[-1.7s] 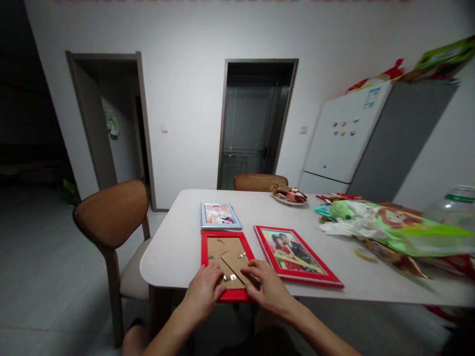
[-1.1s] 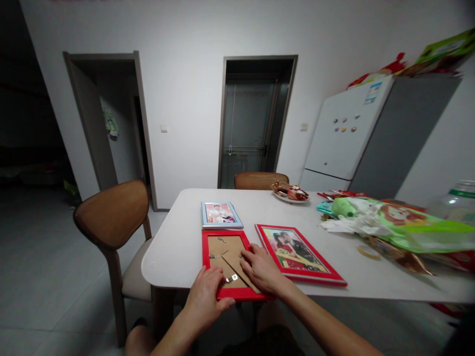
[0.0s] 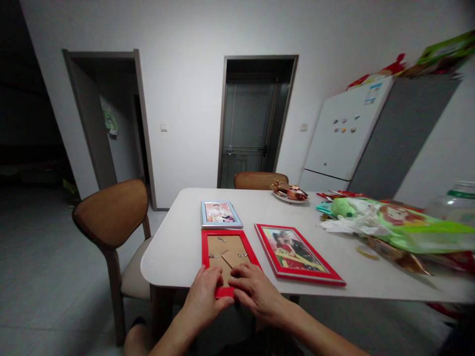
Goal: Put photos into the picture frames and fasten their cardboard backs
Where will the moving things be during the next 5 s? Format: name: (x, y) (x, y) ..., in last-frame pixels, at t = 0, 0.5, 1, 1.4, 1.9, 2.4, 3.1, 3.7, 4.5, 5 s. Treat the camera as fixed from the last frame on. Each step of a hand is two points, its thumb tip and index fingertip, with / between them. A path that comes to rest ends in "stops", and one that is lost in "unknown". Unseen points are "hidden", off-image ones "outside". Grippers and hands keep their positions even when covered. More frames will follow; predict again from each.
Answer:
red picture frame: (229, 260) (227, 263) (225, 262) (224, 262) (225, 266) (226, 263) (280, 233) (301, 247) (297, 250) (297, 250)
light blue picture frame: (221, 213) (221, 213) (221, 213) (221, 213) (221, 213) (221, 213) (221, 213) (221, 213) (221, 213) (214, 225)
pink wedding photo with cream paper backing: (220, 212) (220, 212) (220, 212) (220, 212) (220, 212) (220, 212) (220, 212) (220, 212) (220, 212) (215, 224)
left hand: (231, 298)/(226, 273) (228, 306)/(225, 281) (226, 305)/(222, 278) (225, 305)/(223, 281) (224, 311)/(220, 282) (222, 304)/(229, 274) (269, 244)/(259, 235) (283, 278)/(275, 251) (223, 245)/(216, 239) unknown
right hand: (235, 290)/(229, 291) (215, 259)/(210, 262) (209, 257)/(208, 258) (208, 256)/(206, 258) (220, 238)/(222, 241) (242, 228)/(238, 228) (297, 233)/(298, 224) (312, 241)/(307, 235) (219, 225)/(219, 220) (219, 250)/(213, 240)

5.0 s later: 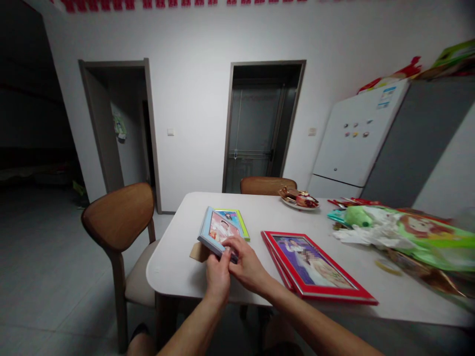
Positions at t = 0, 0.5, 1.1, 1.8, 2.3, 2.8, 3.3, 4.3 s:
light blue picture frame: (222, 232) (244, 266) (236, 270) (235, 270) (235, 269) (235, 268) (237, 271) (238, 272)
cardboard frame back with stand: (200, 252) (250, 267) (240, 270) (236, 269) (236, 270) (238, 268) (238, 268) (236, 272)
right hand: (228, 259)/(222, 248) (263, 258)/(255, 247) (259, 273)/(254, 263) (248, 262)/(249, 264) (250, 258)/(246, 258) (234, 291)/(231, 292) (220, 272)/(215, 272) (230, 257)/(229, 251)

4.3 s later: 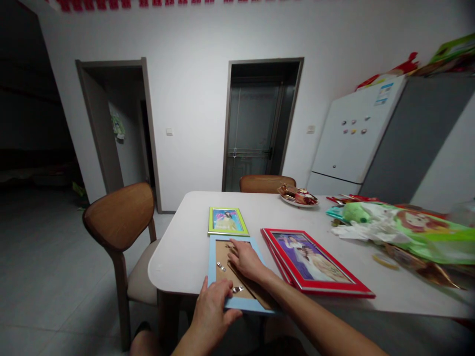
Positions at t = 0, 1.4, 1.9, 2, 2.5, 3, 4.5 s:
light blue picture frame: (238, 269) (242, 268) (245, 263) (242, 259) (240, 259) (246, 264) (244, 269)
cardboard frame back with stand: (237, 268) (192, 260) (188, 263) stops
pink wedding photo with cream paper backing: hidden (241, 267) (244, 262) (241, 258) (238, 256) (222, 248) (216, 256)
left hand: (237, 313)/(237, 287) (182, 266)/(180, 254) (214, 279)/(213, 257) (235, 287)/(232, 262) (262, 293)/(250, 264) (224, 266)/(221, 238) (210, 278)/(217, 263)
right hand: (231, 255)/(229, 248) (263, 267)/(260, 253) (263, 255)/(261, 236) (262, 253)/(261, 232) (261, 254)/(260, 232) (259, 256)/(260, 235) (234, 261)/(231, 244)

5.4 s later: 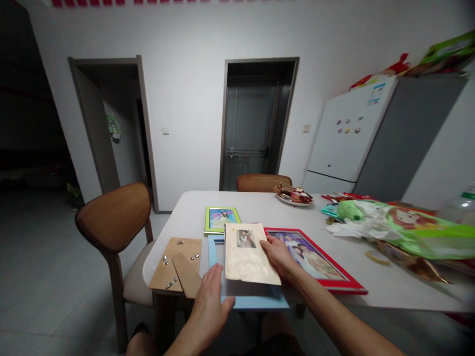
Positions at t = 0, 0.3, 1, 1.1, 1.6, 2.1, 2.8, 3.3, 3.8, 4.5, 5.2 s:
cardboard frame back with stand: (179, 263) (179, 263) (179, 263) (179, 263) (179, 263) (179, 263) (178, 264) (187, 259) (240, 268) stops
pink wedding photo with cream paper backing: (249, 253) (246, 257) (239, 266) (238, 265) (236, 265) (236, 267) (239, 264) (239, 264) hidden hidden hidden
left hand: (229, 296)/(222, 266) (227, 298)/(221, 268) (231, 298)/(234, 291) (231, 297)/(235, 300) (231, 296)/(237, 298) (232, 296)/(240, 297) (164, 293)/(167, 269) (183, 284)/(183, 264) (238, 298)/(235, 277) (242, 313)/(236, 290) (237, 307)/(232, 280)

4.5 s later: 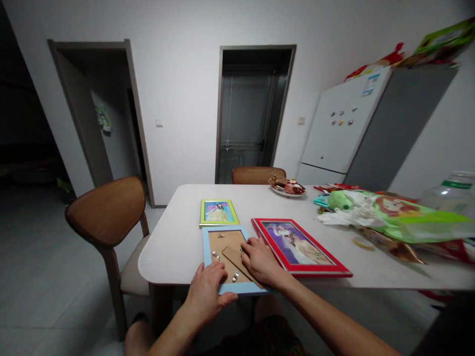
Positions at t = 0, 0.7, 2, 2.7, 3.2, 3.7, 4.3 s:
light blue picture frame: (231, 257) (230, 257) (227, 260) (230, 263) (266, 234) (301, 206) (293, 235)
pink wedding photo with cream paper backing: hidden hidden hidden hidden hidden (298, 204) (292, 234)
left hand: (236, 301)/(230, 280) (231, 295)/(227, 270) (227, 301)/(224, 279) (227, 309)/(227, 284) unknown
right hand: (243, 253)/(243, 252) (237, 288)/(229, 285) (221, 239)/(220, 240) (222, 236)/(225, 237) (282, 232)/(271, 233) (318, 219)/(313, 218) (315, 234)/(309, 226)

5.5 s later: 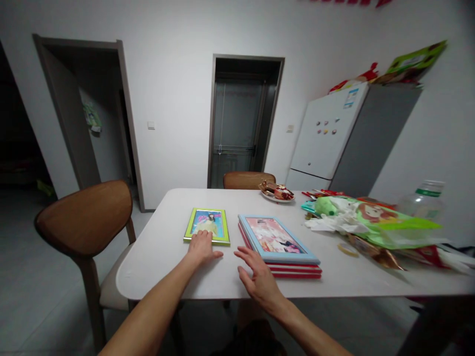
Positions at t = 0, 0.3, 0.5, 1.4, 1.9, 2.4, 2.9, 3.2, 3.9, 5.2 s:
lime green picture frame: (207, 225) (210, 259) (207, 257) (204, 268) (204, 267) (203, 267) (203, 267) (203, 269) (205, 267) (206, 265)
left hand: (223, 256)/(215, 238) (217, 305)/(216, 279) (207, 284)/(213, 276) (182, 302)/(175, 285) (192, 311)/(196, 293) (191, 310)/(195, 291) (191, 311)/(195, 287) (190, 312)/(194, 293) (191, 310)/(195, 291) (191, 302)/(194, 275)
right hand: (242, 268)/(234, 253) (241, 271)/(235, 253) (240, 259)/(238, 243) (211, 284)/(199, 275) (198, 282)/(195, 274) (194, 257)/(194, 257) (190, 259)/(191, 259) (219, 258)/(213, 256) (205, 242)/(203, 242) (209, 264)/(208, 251)

